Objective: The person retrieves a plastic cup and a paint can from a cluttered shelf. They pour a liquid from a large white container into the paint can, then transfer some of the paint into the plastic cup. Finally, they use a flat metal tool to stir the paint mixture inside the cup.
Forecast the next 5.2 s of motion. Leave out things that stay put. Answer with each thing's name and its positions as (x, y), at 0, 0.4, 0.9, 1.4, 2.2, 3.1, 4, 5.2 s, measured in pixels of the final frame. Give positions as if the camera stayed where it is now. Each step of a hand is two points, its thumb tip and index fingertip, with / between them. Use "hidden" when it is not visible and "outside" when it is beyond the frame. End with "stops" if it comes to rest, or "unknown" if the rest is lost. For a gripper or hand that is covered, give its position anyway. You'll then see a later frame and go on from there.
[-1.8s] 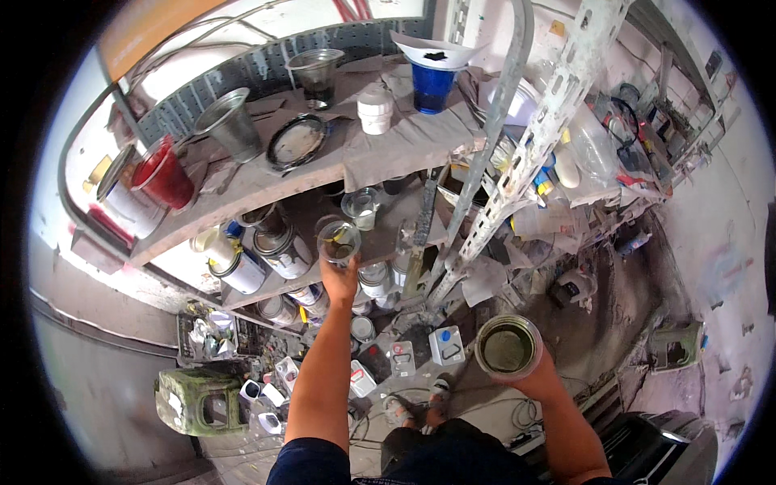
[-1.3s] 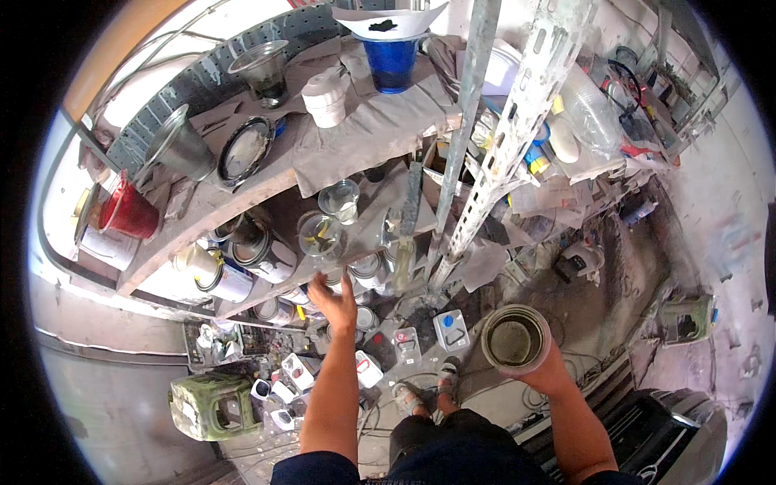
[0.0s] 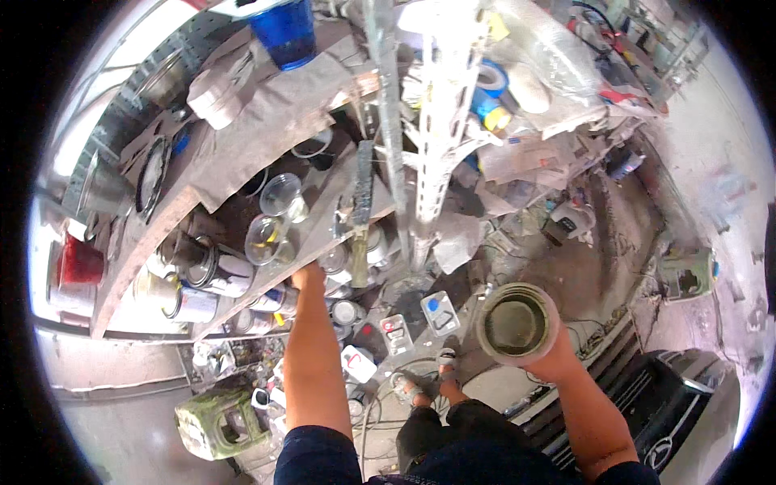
clear plastic cup of olive-green paint: (517, 324) (519, 322) (513, 326) (509, 336) (504, 346) (516, 338) (543, 335) (548, 336)
empty clear plastic cup: hidden hidden hidden (318, 270) (310, 282) (317, 316) (310, 169) (285, 190)
left hand: (307, 260)/(300, 254) (306, 258)/(306, 263) (311, 270)/(313, 274) (305, 278)/(307, 276) (312, 299)/(316, 293) (305, 329)/(307, 327) (298, 181)/(299, 186) (281, 189)/(280, 184)
right hand: (496, 361)/(516, 296) (501, 359)/(517, 296) (492, 363)/(509, 299) (492, 371)/(507, 306) (487, 380)/(499, 318) (499, 372)/(514, 314) (524, 369)/(541, 312) (527, 371)/(545, 308)

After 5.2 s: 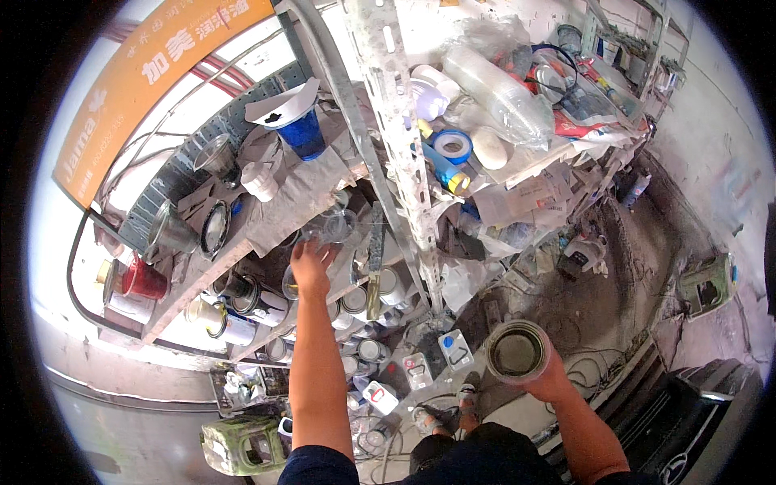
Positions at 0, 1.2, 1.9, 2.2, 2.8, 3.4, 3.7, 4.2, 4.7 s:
clear plastic cup of olive-green paint: (518, 352) (352, 421) outside outside (279, 481) (275, 484) (276, 484) (278, 482) (270, 476)
empty clear plastic cup: (316, 244) (396, 475) (308, 482) (307, 479) (301, 475) (292, 476) stops
left hand: (313, 243)/(312, 239) outside/(393, 454) outside/(290, 466) outside/(289, 465) outside/(284, 460) outside/(277, 462) stops
right hand: (500, 381)/(515, 329) (367, 461)/(337, 399) outside/(265, 467) outside/(265, 469) outside/(262, 456) outside/(260, 462) outside/(260, 465) outside/(261, 461) outside/(256, 453)

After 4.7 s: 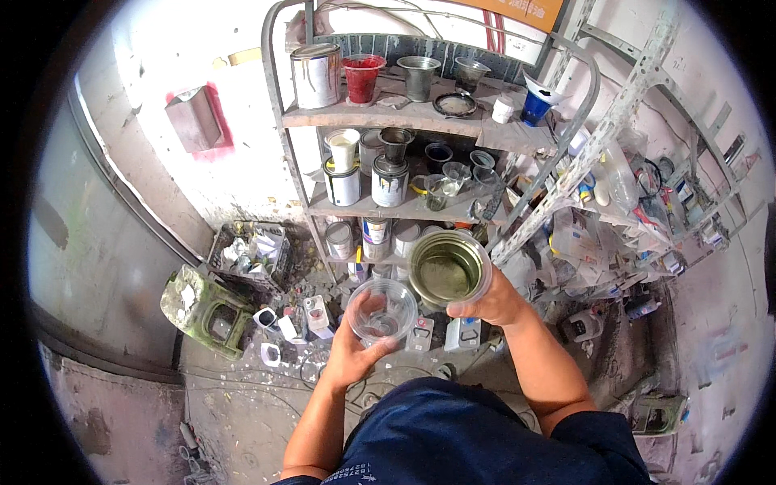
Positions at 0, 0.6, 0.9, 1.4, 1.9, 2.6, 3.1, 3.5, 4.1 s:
clear plastic cup of olive-green paint: (449, 268) (439, 272) (439, 274) (484, 291) (508, 310) (501, 314) (425, 303) (313, 361) (275, 373)
empty clear plastic cup: (382, 313) (364, 315) (344, 316) (331, 302) (412, 255) (435, 234) hidden hidden hidden
left hand: (394, 344)/(365, 292) (378, 345)/(349, 297) (363, 344)/(332, 299) (348, 327)/(318, 296) (411, 276)/(391, 260) (435, 252)/(417, 240) (427, 335)/(401, 309) (335, 370)/(311, 354) (290, 379)/(267, 365)
right hand: (447, 316)/(436, 245) (438, 313)/(426, 251) (434, 314)/(430, 256) (471, 322)/(479, 277) (494, 329)/(500, 293) (488, 329)/(494, 300) (414, 325)/(421, 287) (315, 382)/(317, 342) (342, 379)/(347, 366)

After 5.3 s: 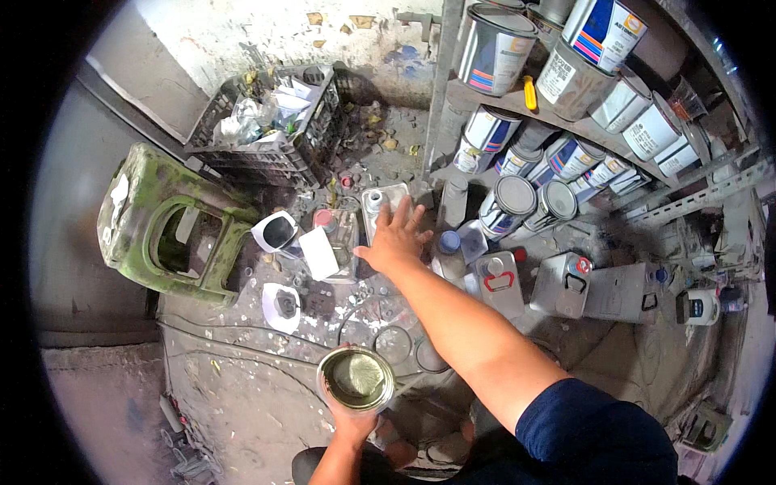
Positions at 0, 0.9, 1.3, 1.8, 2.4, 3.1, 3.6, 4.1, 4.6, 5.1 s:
clear plastic cup of olive-green paint: (355, 380) (389, 320) (499, 311) (514, 307) stops
large white rectangular can with yellow label: (388, 216) (599, 282) (626, 346) (594, 401) (569, 374) (566, 368) (573, 370) (578, 370) stops
left hand: (387, 385)/(342, 352) (404, 335)/(376, 295) (492, 329)/(487, 289) (509, 322)/(506, 290) (478, 331)/(473, 303) (472, 328)/(466, 308) (468, 340)/(465, 327) (465, 344)/(462, 335) stops
right hand: (364, 250)/(391, 204) (633, 317)/(661, 226) (627, 387)/(650, 338) (595, 431)/(608, 395) (574, 392)/(572, 362) (563, 360)/(555, 339) stops

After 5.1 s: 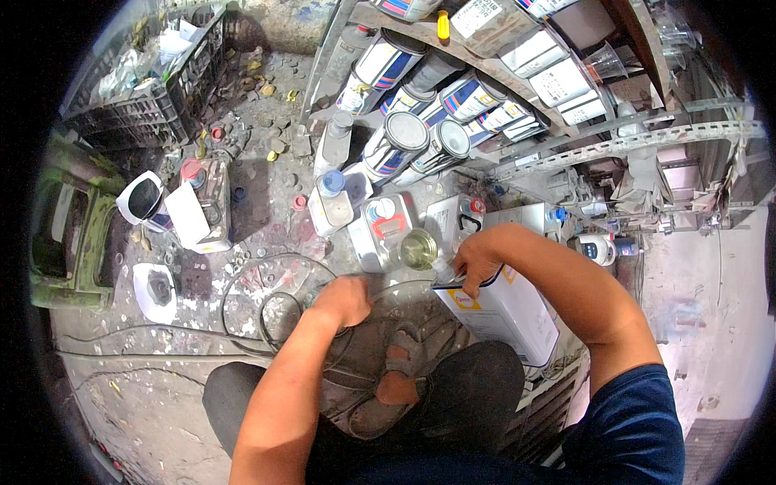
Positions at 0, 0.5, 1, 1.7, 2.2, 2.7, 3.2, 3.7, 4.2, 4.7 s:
large white rectangular can with yellow label: (502, 308) (503, 308) (502, 309) (500, 310) (498, 312) (490, 310) (557, 289) (376, 89) (262, 156) (260, 169)
left hand: (367, 298)/(361, 293) (371, 298)/(362, 291) (371, 298)/(365, 291) (372, 297)/(365, 292) (371, 298)/(365, 290) (369, 299)/(365, 292) (363, 308)/(357, 303) (354, 307)/(347, 302) (342, 312)/(333, 307) (341, 314)/(342, 301)
right hand: (476, 298)/(469, 277) (476, 298)/(470, 277) (475, 297)/(470, 279) (477, 298)/(468, 279) (477, 299)/(465, 276) (499, 308)/(482, 280) (605, 296)/(585, 232) (465, 45)/outside (254, 144)/(281, 99) (232, 194)/(265, 147)

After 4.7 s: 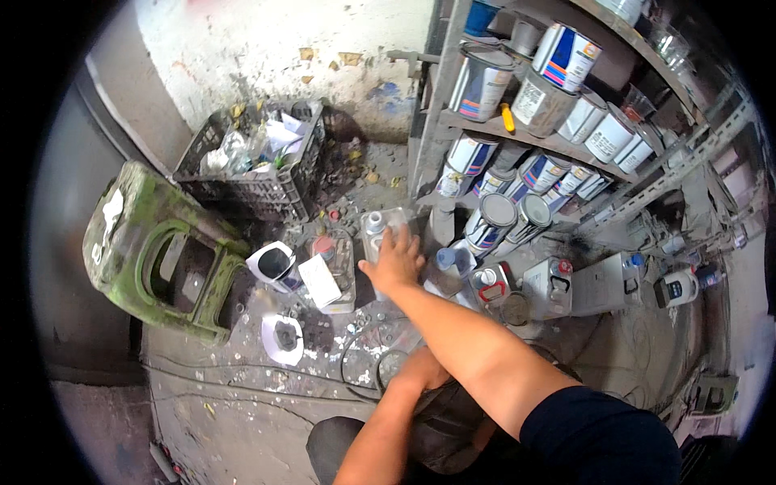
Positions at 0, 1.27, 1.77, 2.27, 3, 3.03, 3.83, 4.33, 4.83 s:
large white rectangular can with yellow label: (390, 246) (408, 247) stops
flat paint-stained metal stirring stick: hidden (681, 114) (680, 118) (711, 163) (651, 292) (647, 292) (585, 301) (567, 301) (576, 303)
left hand: (456, 363)/(456, 353) (427, 387)/(423, 385) (435, 408)/(427, 406) (431, 393)/(429, 381) (476, 348)/(470, 350) (478, 344)/(472, 346) (490, 322)/(486, 325) stops
right hand: (366, 265)/(391, 228) (688, 98)/(691, 99) (675, 91)/(684, 98) (715, 132)/(718, 141) (657, 292)/(658, 287) (648, 294)/(649, 289) (574, 308)/(577, 301) (560, 308)/(563, 303) (565, 307)/(569, 301)

